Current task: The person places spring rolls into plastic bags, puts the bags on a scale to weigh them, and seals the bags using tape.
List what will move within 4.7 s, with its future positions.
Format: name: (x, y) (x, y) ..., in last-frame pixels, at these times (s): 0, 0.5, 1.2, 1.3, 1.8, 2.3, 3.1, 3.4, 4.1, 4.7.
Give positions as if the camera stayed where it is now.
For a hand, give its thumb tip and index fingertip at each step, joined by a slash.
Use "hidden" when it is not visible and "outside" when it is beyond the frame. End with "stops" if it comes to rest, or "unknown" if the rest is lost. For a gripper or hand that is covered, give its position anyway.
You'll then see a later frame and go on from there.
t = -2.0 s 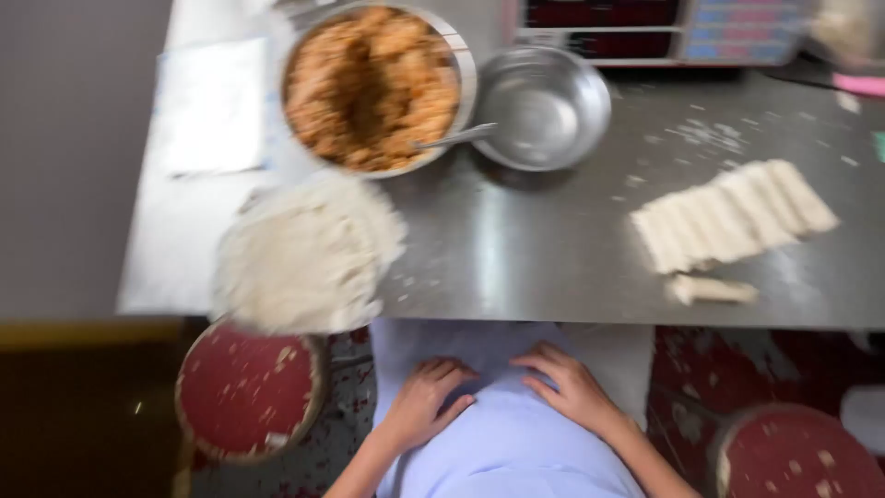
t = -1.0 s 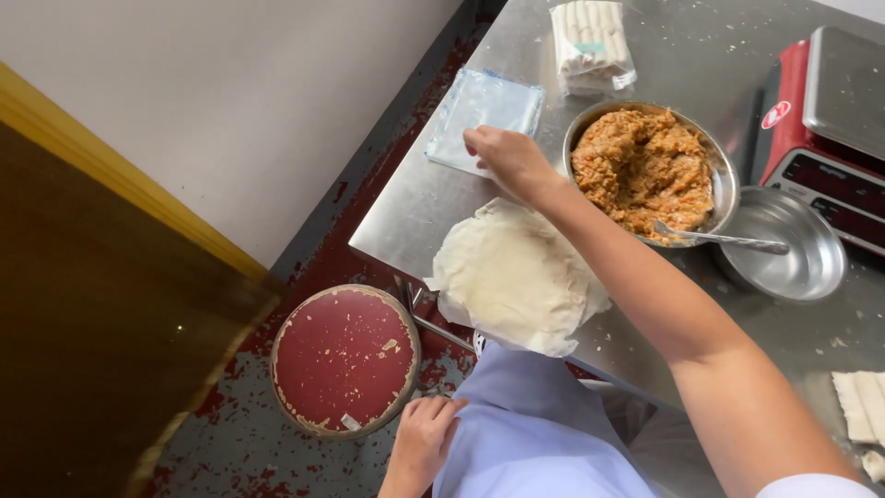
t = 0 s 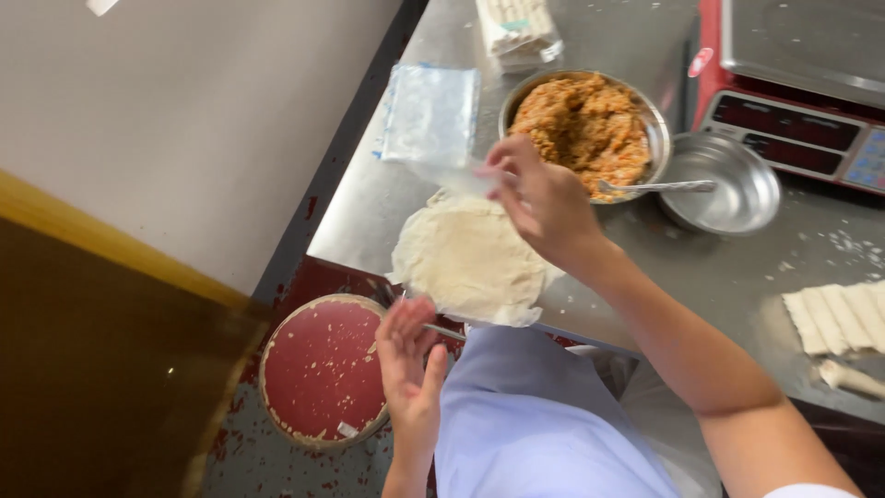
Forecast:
clear plastic bag: (463, 176) (698, 292) (682, 340) (696, 319) (698, 332) (745, 323) (728, 352) (732, 350) (752, 418) (681, 311)
left hand: (442, 347)/(411, 306) (619, 289)/(619, 296) (719, 357)/(715, 323) (751, 334)/(751, 292) (686, 331)/(698, 311) unknown
right hand: (495, 187)/(496, 168) (802, 327)/(821, 280) (743, 357)/(752, 343) (735, 343)/(743, 325) (738, 327)/(745, 326) (751, 329)/(759, 329) (760, 342)/(750, 321) (756, 357)/(756, 342) (688, 402)/(656, 387) (657, 378)/(635, 359)

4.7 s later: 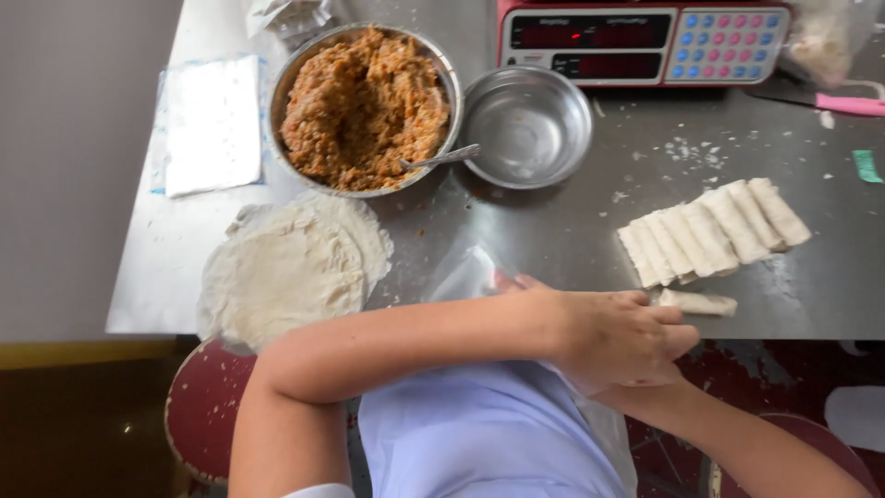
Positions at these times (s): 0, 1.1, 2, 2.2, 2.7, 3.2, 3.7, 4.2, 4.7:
clear plastic bag: (505, 297) (494, 316) (478, 288) (471, 289) stops
bunch of spring rolls: hidden hidden (723, 242) (723, 242) (729, 239) (738, 255) (742, 268) (723, 278) (615, 312)
left hand: (648, 374)/(634, 375) (532, 373)/(564, 302) (573, 329)/(571, 256) (683, 280)/(674, 218) (730, 257)/(701, 223) (742, 266)/(708, 228) (726, 280)/(719, 219) (729, 297)/(699, 229) (603, 295)/(603, 270)
right hand: (510, 362)/(491, 344) (476, 325)/(463, 301) (747, 247)/(758, 228) (747, 246)/(756, 221) (751, 249)/(752, 228) (803, 238)/(808, 209) (760, 289)/(762, 247) (709, 313)/(751, 264) (643, 347)/(659, 298)

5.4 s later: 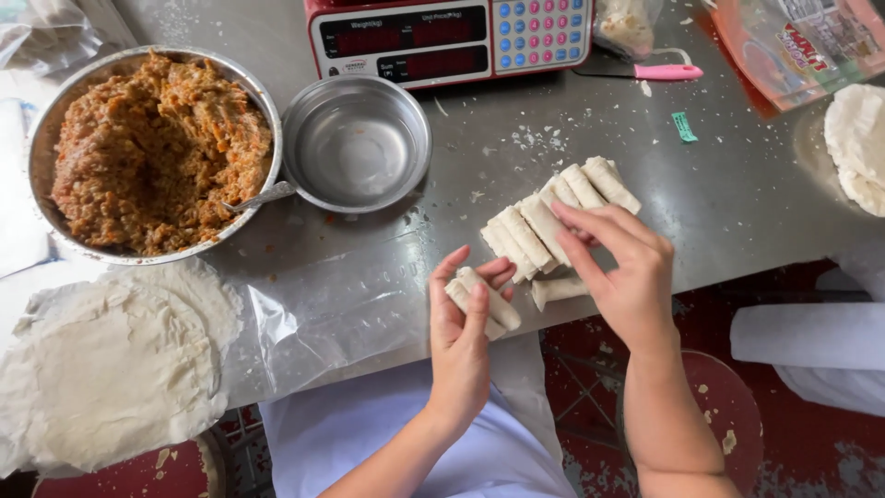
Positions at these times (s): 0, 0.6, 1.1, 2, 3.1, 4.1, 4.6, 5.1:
clear plastic bag: (339, 313) (339, 313) (339, 313) (344, 331) (354, 321) (345, 326) (350, 337) (338, 330)
bunch of spring rolls: (483, 302) (488, 295) (510, 312) (458, 302) (419, 334) (309, 355) (317, 355) (299, 361)
left hand: (478, 284)/(469, 252) (478, 291)/(478, 256) (446, 284)/(455, 255) (425, 316)/(417, 306) (445, 325)/(438, 314) (291, 322)/(297, 300) (340, 387)/(299, 323) (500, 283)/(475, 228)
right hand: (557, 232)/(553, 212) (493, 334)/(499, 265) (501, 332)/(512, 282) (448, 328)/(431, 283) (434, 342)/(440, 330) (322, 376)/(294, 328) (362, 368)/(331, 327) (530, 246)/(524, 223)

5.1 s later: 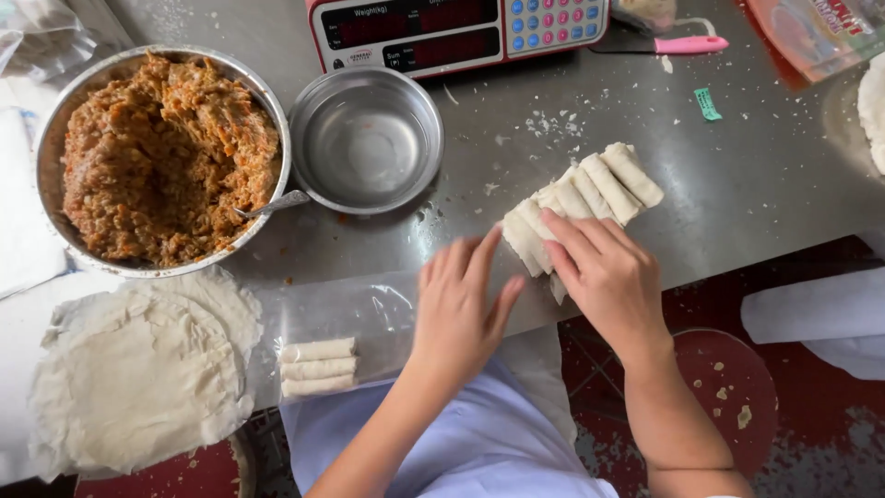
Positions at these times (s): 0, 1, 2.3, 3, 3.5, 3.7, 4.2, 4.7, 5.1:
bunch of spring rolls: (532, 235) (544, 265) (460, 312) (484, 304) (475, 305) (483, 311) (480, 314) (449, 321) (421, 151)
left hand: (517, 284)/(490, 228) (535, 273)/(525, 210) (443, 300)/(445, 271) (474, 305)/(472, 263) (451, 284)/(464, 252) (456, 290)/(469, 254) (477, 332)/(474, 278) (401, 364)/(426, 278) (302, 399)/(307, 327)
right hand: (547, 244)/(540, 221) (571, 264)/(559, 244) (540, 260)/(516, 231) (517, 297)/(500, 277) (516, 313)/(494, 293) (518, 318)/(500, 298) (509, 311)/(514, 288) (450, 356)/(461, 284) (426, 184)/(405, 125)

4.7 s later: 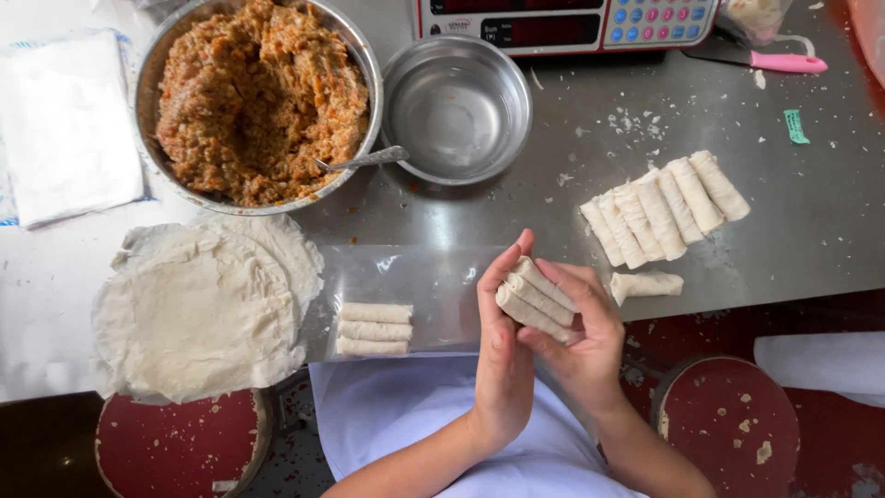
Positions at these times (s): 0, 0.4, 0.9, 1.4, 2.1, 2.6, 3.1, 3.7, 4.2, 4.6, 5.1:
clear plastic bag: (412, 302) (412, 302) (412, 302) (413, 297) (408, 307) (403, 307) (402, 312) (397, 310) (389, 308) (385, 313) (397, 306)
bunch of spring rolls: (375, 329) (375, 329) (375, 329) (375, 329) (375, 329) (375, 329) (375, 329) (356, 333) (357, 331) (350, 316) (321, 326)
bunch of spring rolls: (536, 299) (526, 125) (518, 130) (583, 311) (442, 290) (420, 289) (375, 300) (357, 284) (357, 279) (355, 276) (325, 279)
left hand: (499, 331)/(516, 253) (387, 351)/(390, 283) (335, 378)/(355, 356) (513, 325)/(525, 325) (449, 264)/(443, 272) (457, 249)/(447, 273) (477, 265)/(459, 270) (315, 307)/(314, 255) (351, 325)/(328, 263) (372, 334)/(336, 264) (446, 341)/(410, 260)
right hand: (526, 335)/(541, 266) (518, 161)/(509, 97) (508, 162)/(508, 125) (568, 338)/(570, 285) (445, 329)/(441, 279) (434, 319)/(435, 294) (457, 308)/(417, 296) (433, 332)/(397, 282) (418, 333)/(386, 274) (420, 342)/(378, 300) (660, 253)/(692, 224)

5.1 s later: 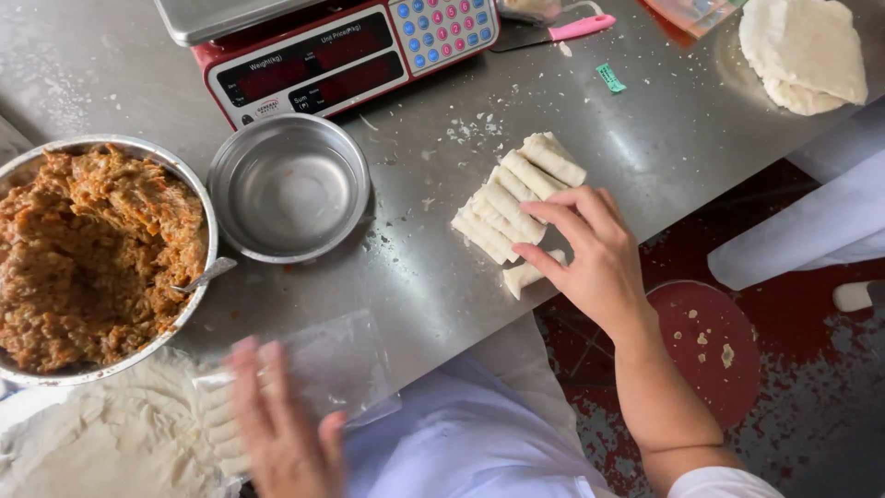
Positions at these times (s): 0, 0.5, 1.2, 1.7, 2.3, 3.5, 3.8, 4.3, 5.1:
bunch of spring rolls: (228, 443) (259, 438) stops
bunch of spring rolls: (219, 394) (244, 387) stops
bunch of spring rolls: (509, 212) (518, 209) (480, 296) (470, 298) (471, 297) (445, 332) (448, 334) (454, 333) (453, 350)
single spring roll with flared end: (528, 275) (528, 275) (528, 275) (528, 275) (528, 275) (533, 276) (526, 275) (480, 304) (457, 327)
left hand: (341, 412)/(281, 348) (508, 251)/(508, 219) (471, 300)/(454, 263) (464, 299)/(444, 257) (466, 305)/(435, 254) (418, 317)/(416, 286) (422, 320)/(422, 287) (433, 320)/(432, 279) (429, 385)/(404, 322)
right hand: (514, 244)/(525, 210) (538, 214)/(531, 200) (510, 249)/(505, 237) (527, 215)/(511, 197) (481, 335)/(472, 280) (548, 285)/(544, 275) (533, 283)/(521, 271) (488, 304)/(479, 286) (465, 358)/(453, 309)

